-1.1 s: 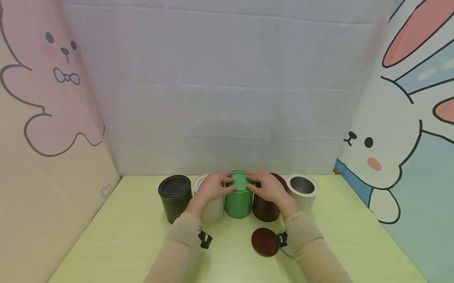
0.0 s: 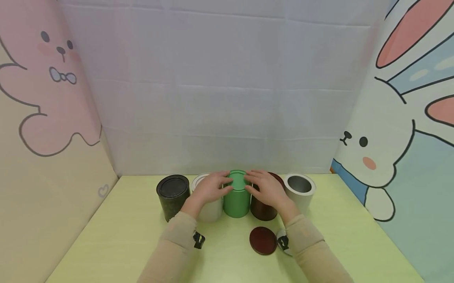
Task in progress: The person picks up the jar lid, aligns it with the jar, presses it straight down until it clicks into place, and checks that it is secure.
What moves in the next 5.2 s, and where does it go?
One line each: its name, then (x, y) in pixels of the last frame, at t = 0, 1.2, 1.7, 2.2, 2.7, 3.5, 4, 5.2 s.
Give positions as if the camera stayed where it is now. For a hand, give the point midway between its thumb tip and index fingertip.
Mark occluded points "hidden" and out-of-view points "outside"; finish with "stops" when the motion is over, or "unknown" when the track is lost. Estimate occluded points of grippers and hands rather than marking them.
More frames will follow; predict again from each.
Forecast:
left hand: (231, 184) (230, 185) (231, 184) (229, 187) (231, 192) (232, 192) (231, 192) (238, 205)
right hand: (244, 183) (242, 184) (242, 184) (244, 188) (244, 190) (244, 188) (243, 188) (256, 204)

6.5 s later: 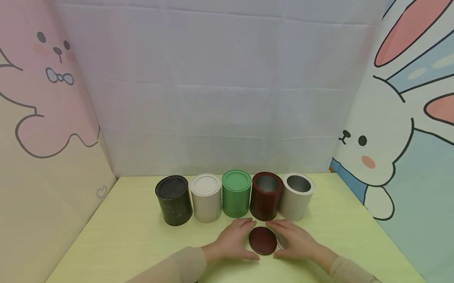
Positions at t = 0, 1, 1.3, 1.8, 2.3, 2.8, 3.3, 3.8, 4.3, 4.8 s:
dark red jar lid: (262, 241) (262, 241) (262, 241) (264, 240) (265, 232) (267, 226) (268, 214) (268, 200) (268, 188) (268, 181)
left hand: (256, 239) (255, 242) (255, 242) (256, 239) (257, 232) (258, 226) (260, 213) (260, 198) (261, 189) (261, 182)
right hand: (268, 239) (266, 241) (265, 243) (268, 241) (270, 233) (272, 227) (274, 215) (274, 201) (274, 190) (275, 183)

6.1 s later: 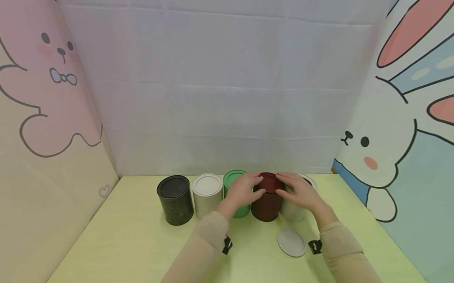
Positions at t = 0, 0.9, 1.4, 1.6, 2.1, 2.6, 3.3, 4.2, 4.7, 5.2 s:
left hand: (263, 183) (262, 194) (262, 194) (262, 194) (262, 194) (262, 193) (263, 192) (263, 183) stops
right hand: (276, 183) (277, 193) (277, 192) (277, 192) (277, 193) (276, 191) (275, 192) (273, 185) stops

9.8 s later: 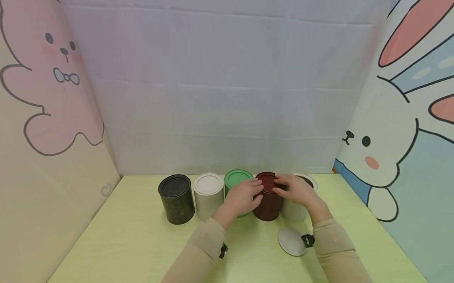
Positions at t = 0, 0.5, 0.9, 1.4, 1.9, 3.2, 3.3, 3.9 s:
left hand: (262, 191) (262, 192) (264, 191) (278, 213) (282, 229) (283, 244) (283, 244) (286, 238)
right hand: (273, 185) (273, 185) (277, 185) (287, 200) (295, 221) (293, 243) (294, 242) (298, 239)

